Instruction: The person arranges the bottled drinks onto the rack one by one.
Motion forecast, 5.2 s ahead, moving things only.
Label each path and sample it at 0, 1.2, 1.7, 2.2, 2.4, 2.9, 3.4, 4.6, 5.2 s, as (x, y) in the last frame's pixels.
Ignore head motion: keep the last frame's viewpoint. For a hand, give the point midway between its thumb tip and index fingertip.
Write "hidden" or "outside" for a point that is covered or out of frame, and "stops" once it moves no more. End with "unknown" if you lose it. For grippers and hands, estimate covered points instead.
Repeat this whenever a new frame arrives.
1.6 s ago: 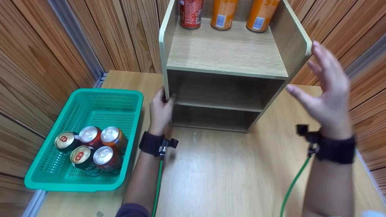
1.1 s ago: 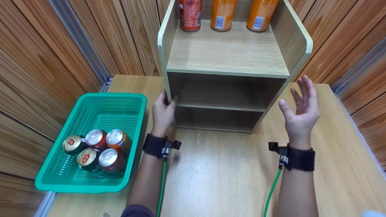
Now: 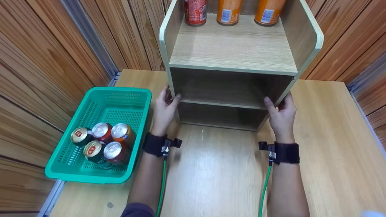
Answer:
green and white drink can: (82, 137) hidden hidden hidden hidden hidden (86, 137) (133, 119) (153, 126)
left hand: (178, 89) (99, 115) (102, 131) (97, 127) (98, 129) (97, 132) (95, 132) (137, 112) (159, 120)

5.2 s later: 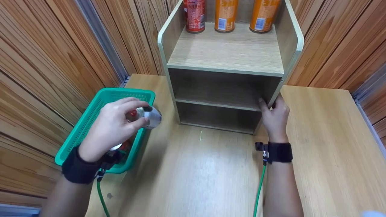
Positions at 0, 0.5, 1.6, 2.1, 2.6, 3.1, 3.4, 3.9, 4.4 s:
green and white drink can: (146, 116) (166, 121) (211, 152) (215, 160) (217, 164) (218, 166) (218, 165) (214, 163) (214, 163)
left hand: (153, 113) (173, 118) (219, 149) (223, 157) (225, 161) (228, 163) (229, 162) (207, 105) (171, 78)

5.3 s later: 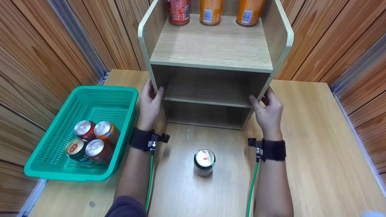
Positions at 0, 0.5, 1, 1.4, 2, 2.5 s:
right hand: (258, 90) (275, 89) (199, 143) (191, 165) (204, 160) (204, 162)

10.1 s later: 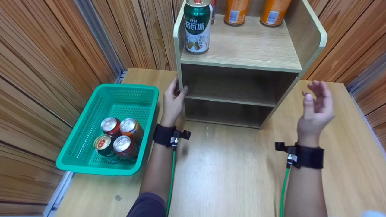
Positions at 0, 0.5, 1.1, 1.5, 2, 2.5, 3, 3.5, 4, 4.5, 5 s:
orange soda can: (131, 129) (131, 129) (131, 129) (131, 129) (131, 129) (131, 129) (135, 128) (136, 127) (131, 122) (130, 113) (144, 108)
left hand: (186, 81) (186, 81) (187, 80) (181, 86) (149, 106) (147, 122) (144, 127) (145, 126) (137, 117) (137, 105) (151, 99)
right hand: (316, 89) (293, 89) (284, 92) (278, 93) stops

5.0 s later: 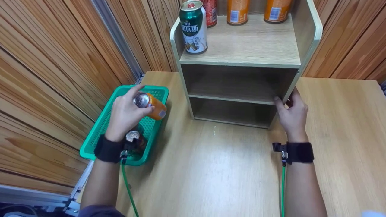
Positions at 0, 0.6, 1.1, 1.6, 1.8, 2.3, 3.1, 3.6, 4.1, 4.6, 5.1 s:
orange soda can: (151, 105) (173, 105) (205, 123) (220, 139) (223, 143) (232, 150) (235, 155) (236, 156) (236, 156) (234, 153) (234, 153)
left hand: (153, 97) (177, 96) (213, 116) (229, 134) (232, 139) (242, 149) (247, 153) (247, 154) (247, 154) (223, 105) (183, 77)

